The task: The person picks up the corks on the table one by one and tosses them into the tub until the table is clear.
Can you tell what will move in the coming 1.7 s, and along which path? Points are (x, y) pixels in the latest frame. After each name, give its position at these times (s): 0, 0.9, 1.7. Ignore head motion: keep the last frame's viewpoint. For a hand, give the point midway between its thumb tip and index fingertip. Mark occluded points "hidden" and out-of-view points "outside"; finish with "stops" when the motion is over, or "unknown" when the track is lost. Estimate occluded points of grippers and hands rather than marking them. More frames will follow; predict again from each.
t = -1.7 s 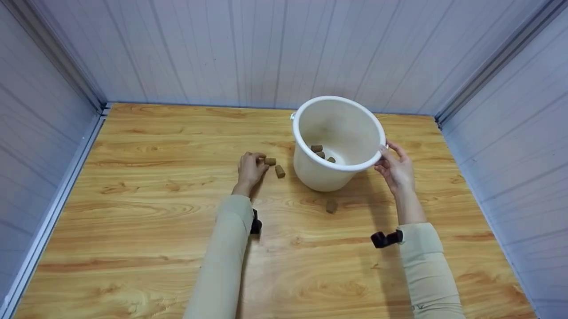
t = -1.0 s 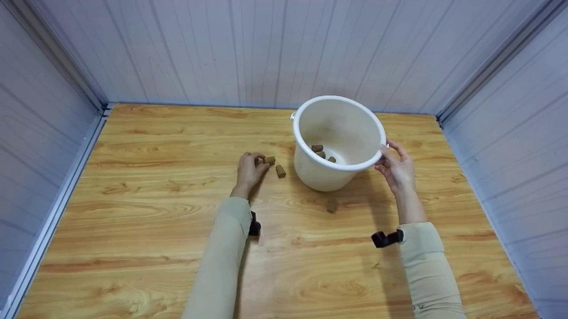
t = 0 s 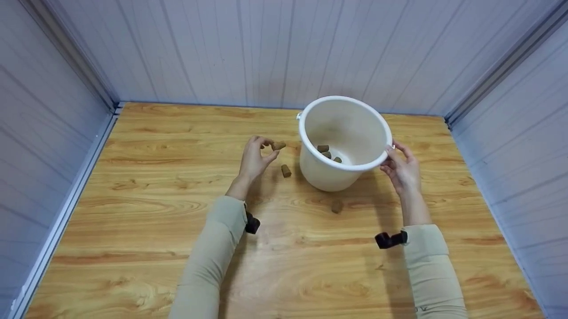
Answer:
brown cork: (279, 145) (302, 137) (333, 130)
left hand: (273, 146) (297, 137) (327, 130)

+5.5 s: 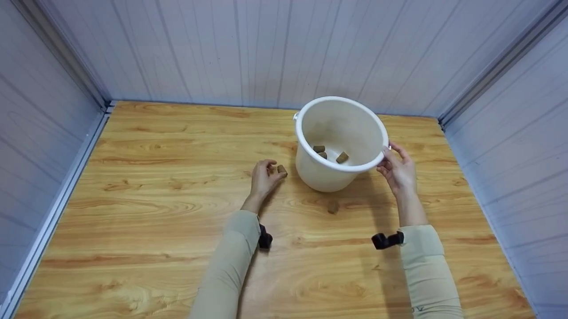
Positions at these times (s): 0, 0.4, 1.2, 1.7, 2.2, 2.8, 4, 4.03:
brown cork: (282, 170) (282, 170) (282, 170) (281, 170) (281, 168) (290, 166) (320, 147) (321, 146)
left hand: (278, 166) (279, 167) (280, 168) (281, 168) (279, 168) (287, 165) (316, 147) (317, 146)

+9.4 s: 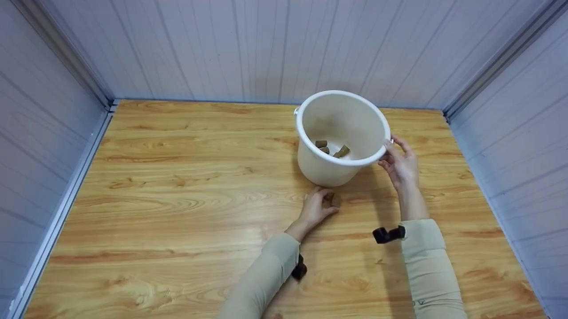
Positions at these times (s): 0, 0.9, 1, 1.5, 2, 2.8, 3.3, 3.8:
brown cork: (335, 200) (338, 200) (338, 200) (340, 200) (349, 200) (359, 165) (351, 135) (346, 123)
left hand: (334, 199) (335, 199) (336, 199) (339, 198) (349, 198) (357, 163) (348, 134) (344, 122)

